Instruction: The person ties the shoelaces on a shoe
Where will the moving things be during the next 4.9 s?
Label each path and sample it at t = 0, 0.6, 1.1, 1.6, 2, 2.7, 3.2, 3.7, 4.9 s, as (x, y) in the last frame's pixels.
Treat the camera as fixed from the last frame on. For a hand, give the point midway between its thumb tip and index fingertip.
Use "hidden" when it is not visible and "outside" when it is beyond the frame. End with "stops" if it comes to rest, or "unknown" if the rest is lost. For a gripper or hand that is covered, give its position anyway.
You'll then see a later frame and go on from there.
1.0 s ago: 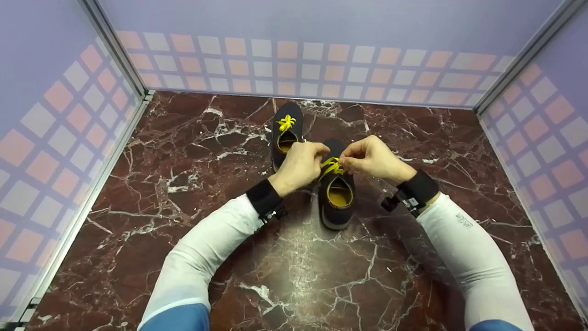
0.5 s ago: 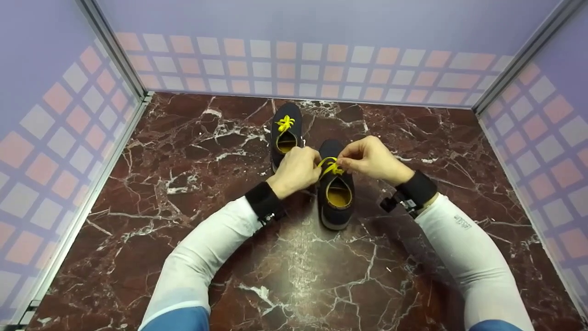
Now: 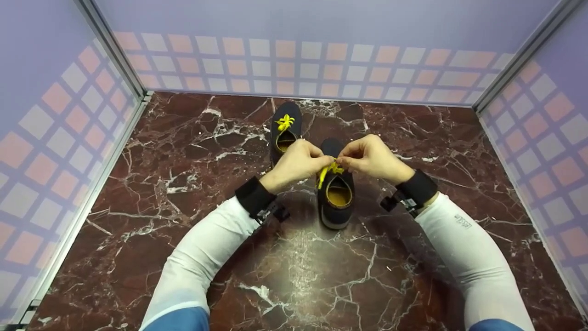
yellow shoelace: (332, 168) (351, 176) (346, 171) (341, 166) stops
left hand: (323, 163) (351, 174) (349, 182) (338, 161) (337, 160) (334, 156) (335, 157) stops
right hand: (336, 159) (338, 158) (339, 159) (338, 158) (337, 159) (342, 173) (341, 171) (335, 168) (337, 167)

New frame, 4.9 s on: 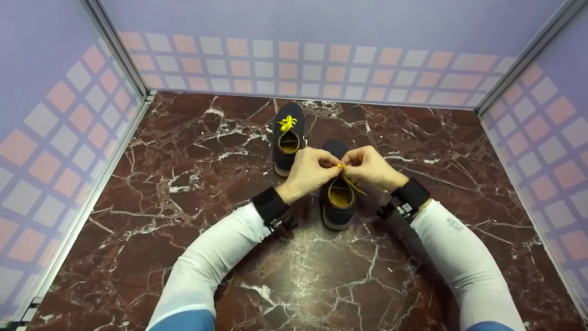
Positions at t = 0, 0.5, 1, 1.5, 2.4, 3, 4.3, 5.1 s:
left hand: (337, 162) (338, 164) (338, 168) (337, 171) (336, 167) (336, 169) (318, 173) (318, 163)
right hand: (339, 168) (341, 166) (344, 166) (344, 166) (341, 165) (341, 163) (355, 167) (344, 166)

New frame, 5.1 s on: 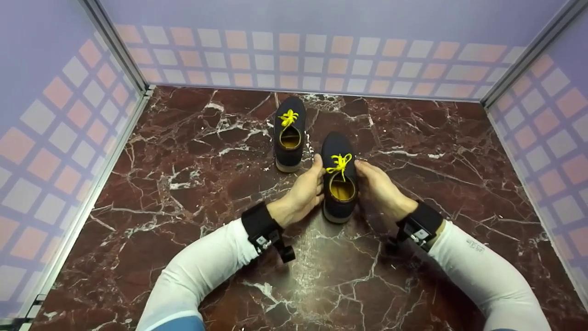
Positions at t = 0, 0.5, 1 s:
dark sneaker with yellow laces: (339, 177) (335, 166) (334, 151)
yellow shoelace: (340, 165) (336, 152) (334, 137)
left hand: (320, 159) (322, 144) (322, 132)
right hand: (347, 162) (341, 148) (336, 134)

